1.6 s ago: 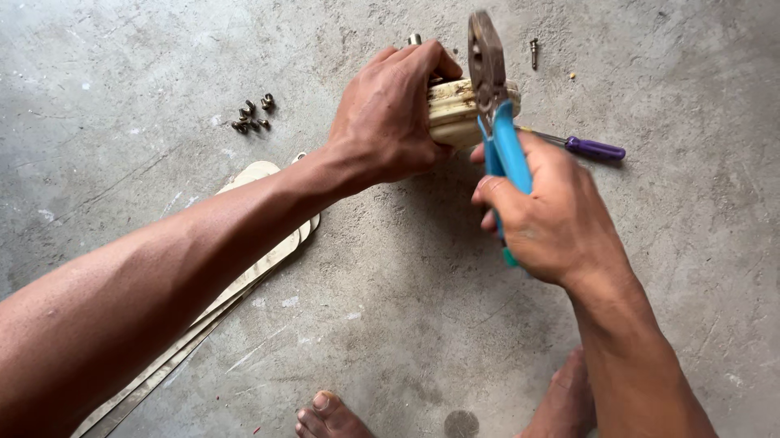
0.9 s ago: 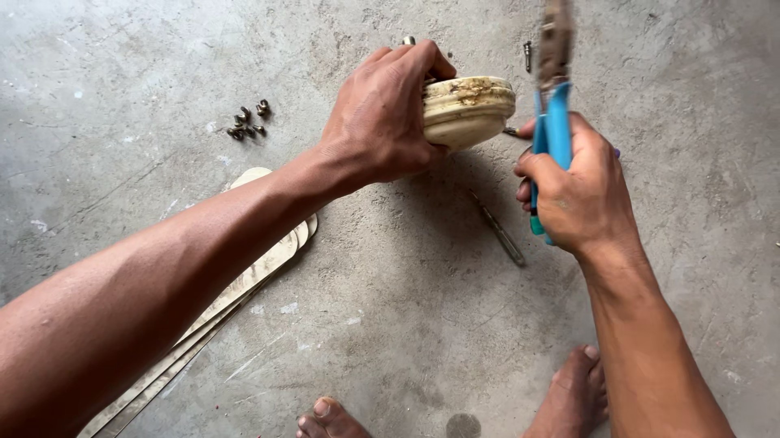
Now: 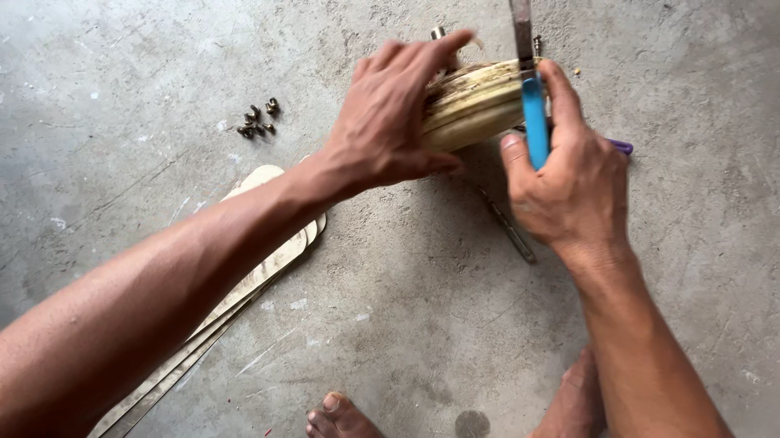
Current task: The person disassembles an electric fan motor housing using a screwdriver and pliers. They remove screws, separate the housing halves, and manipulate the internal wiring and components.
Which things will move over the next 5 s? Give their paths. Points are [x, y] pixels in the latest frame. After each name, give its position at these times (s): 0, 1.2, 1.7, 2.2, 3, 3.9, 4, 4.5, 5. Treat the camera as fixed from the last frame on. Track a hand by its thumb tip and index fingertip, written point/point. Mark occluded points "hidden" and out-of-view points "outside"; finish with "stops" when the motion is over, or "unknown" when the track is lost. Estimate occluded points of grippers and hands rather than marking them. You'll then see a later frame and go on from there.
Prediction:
cream fan motor housing: [469, 107] [429, 118] [440, 120] [434, 123] [446, 120] [454, 121] [443, 127] [439, 124] [442, 130]
blue-handled pliers: [530, 88] [463, 107] [484, 115] [433, 115] [525, 105] [523, 103] [509, 112] [484, 109] [475, 105]
left hand: [458, 160]/[462, 26] [390, 154]/[397, 95] [397, 156]/[392, 102] [398, 155]/[397, 102] [403, 150]/[404, 98] [408, 151]/[423, 89] [397, 146]/[406, 100] [395, 143]/[393, 108] [410, 137]/[400, 119]
right hand: [513, 134]/[557, 66] [474, 172]/[497, 56] [501, 166]/[522, 56] [474, 173]/[482, 64] [514, 150]/[532, 61] [520, 161]/[533, 78] [511, 167]/[524, 84] [507, 174]/[516, 91] [511, 151]/[504, 73]

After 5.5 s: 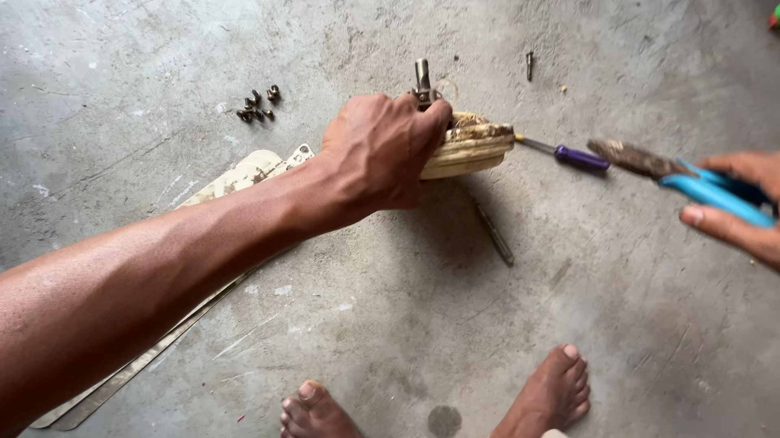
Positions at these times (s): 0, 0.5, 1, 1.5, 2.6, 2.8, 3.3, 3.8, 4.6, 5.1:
cream fan motor housing: [453, 146] [445, 155] [479, 166] [443, 175] [436, 134] [454, 129] [439, 126] [440, 129] [434, 129] [446, 128]
blue-handled pliers: [682, 180] [576, 206] [612, 166] stops
clear green tester screwdriver: [491, 230] [491, 230] [491, 230] [556, 194] [524, 112] [546, 100] [504, 119] [522, 133] [521, 130] [533, 140]
left hand: [421, 141]/[416, 130] [403, 176]/[431, 111] [456, 188]/[499, 144] [422, 215]/[484, 228] [424, 200]/[447, 162] [428, 177]/[432, 143] [448, 139]/[427, 107] [442, 159]/[417, 93] [438, 149]/[432, 101] [450, 128]/[456, 106]
right hand: [673, 216]/[691, 169] [574, 230]/[591, 201] [538, 223]/[556, 213] [555, 210]/[547, 214] [511, 125]/[503, 126] [532, 120]/[522, 119] [496, 142]/[483, 141] [505, 142]/[495, 148] [500, 142]/[495, 155] [495, 161]/[506, 164]

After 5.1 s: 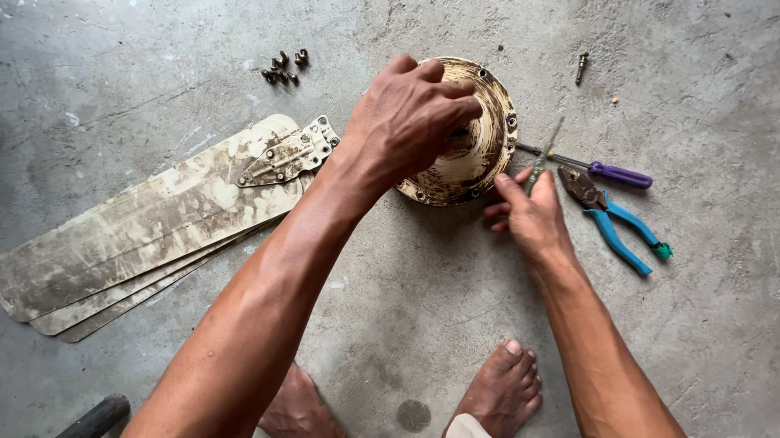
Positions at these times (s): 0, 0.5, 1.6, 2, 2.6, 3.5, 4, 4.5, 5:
cream fan motor housing: [451, 131] [439, 135] [442, 132] [437, 133] [431, 132] [433, 132] [433, 131] [434, 133] [435, 139]
clear green tester screwdriver: [541, 163] [557, 161] [535, 116] [518, 142] [487, 141] [527, 138] [544, 135] [566, 77] [524, 38]
white cylindrical capacitor: [405, 53] [405, 53] [401, 135] [420, 188] [427, 186] [467, 143] [472, 141] [482, 100] [458, 63]
left hand: [456, 132]/[467, 109] [396, 90]/[385, 44] [408, 145]/[401, 101] [400, 148]/[399, 133] [419, 149]/[425, 102] [435, 157]/[430, 121] [438, 158]/[434, 127] [431, 146]/[429, 125] [408, 88]/[392, 53]
right hand: [502, 175]/[515, 180] [547, 156]/[534, 173] [529, 117]/[515, 128] [511, 144]/[501, 158] [445, 173]/[473, 170] [483, 142]/[499, 155] [496, 138]/[513, 145] [492, 101]/[533, 91] [464, 75]/[497, 37]

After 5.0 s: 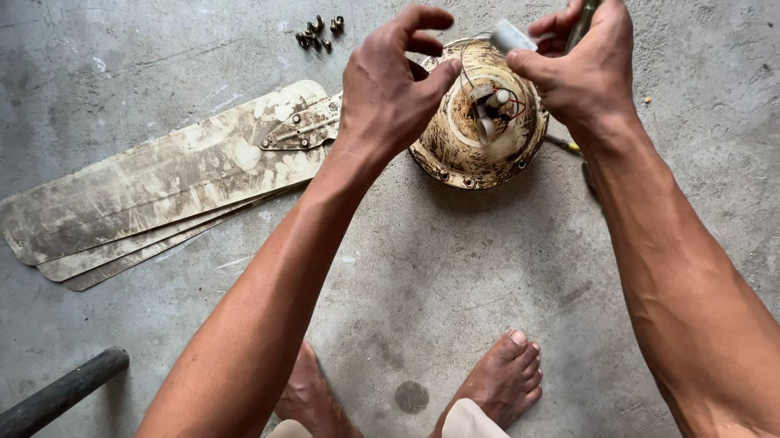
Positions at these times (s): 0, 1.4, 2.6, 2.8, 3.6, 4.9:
cream fan motor housing: [478, 116] [478, 107] [484, 108] [484, 108] [487, 108] [502, 112]
clear green tester screwdriver: [585, 18] [590, 107] [597, 134] [589, 130] [565, 150] [567, 20]
white cylindrical capacitor: [513, 39] [499, 121] [501, 74] [487, 67] [503, 68] [461, 50]
left hand: [459, 60]/[446, 21] [488, 135]/[473, 122] [478, 110]/[482, 66] [490, 108]/[493, 76] [520, 96]/[498, 58] [434, 36]/[469, 48]
right hand: [515, 53]/[558, 15] [537, 110]/[559, 116] [542, 143]/[570, 144] [532, 145]/[560, 145] [511, 150]/[537, 151] [559, 69]/[580, 82]

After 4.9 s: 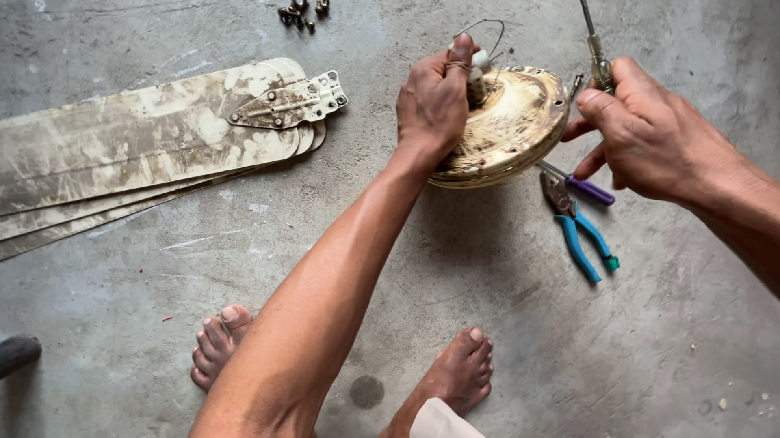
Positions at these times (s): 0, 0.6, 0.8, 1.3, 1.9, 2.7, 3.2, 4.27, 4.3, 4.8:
cream fan motor housing: [502, 125] [511, 109] [515, 103] [516, 104] [517, 106] [513, 100] [512, 100] [509, 100] [508, 100] [496, 100]
clear green tester screwdriver: [596, 51] [536, 18] [550, 49] [523, 34] [500, 44] [489, 44] [486, 43] [479, 46] [478, 47] [467, 44]
white cylindrical capacitor: [479, 61] [472, 54] [468, 51] [460, 53] [465, 55] [457, 53] [454, 53] [455, 52] [454, 52] [443, 54]
left hand: [459, 41]/[477, 61] [448, 31]/[475, 64] [448, 29]/[459, 86] [440, 36]/[465, 65] [440, 45]/[462, 48] [427, 48]/[453, 46] [426, 51]/[451, 45] [424, 48]/[452, 43] [424, 48]/[451, 43] [413, 49]/[442, 44]
right hand: [585, 91]/[592, 107] [560, 21]/[563, 31] [560, 40]/[572, 38] [534, 20]/[553, 24] [506, 35]/[534, 33] [495, 33]/[519, 33] [493, 32]/[517, 29] [488, 30]/[508, 34] [489, 30]/[509, 34] [480, 47]/[494, 32]

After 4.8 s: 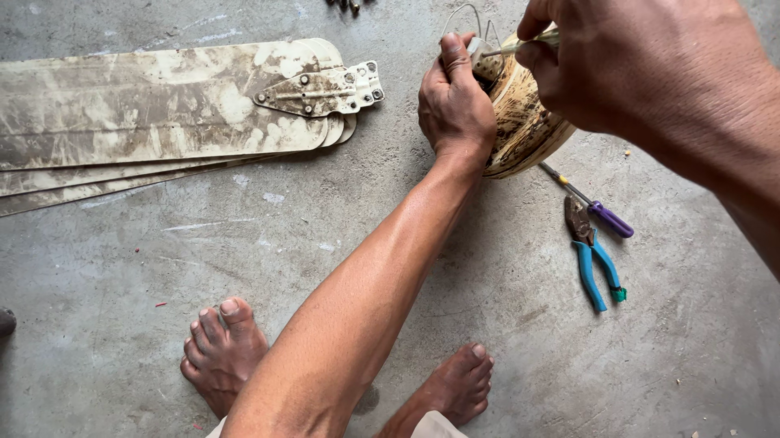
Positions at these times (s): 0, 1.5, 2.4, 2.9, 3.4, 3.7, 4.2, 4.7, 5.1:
cream fan motor housing: [524, 109] [530, 105] stops
clear green tester screwdriver: [524, 46] [532, 47] [546, 48] [540, 44] stops
right hand: [539, 53]/[555, 39] [552, 40]/[563, 20] [548, 63]/[566, 43] [538, 60]/[554, 45] [538, 54]/[554, 41] [537, 52]/[552, 39] [528, 54]/[543, 39] [530, 60]/[547, 42] [536, 55]/[555, 36]

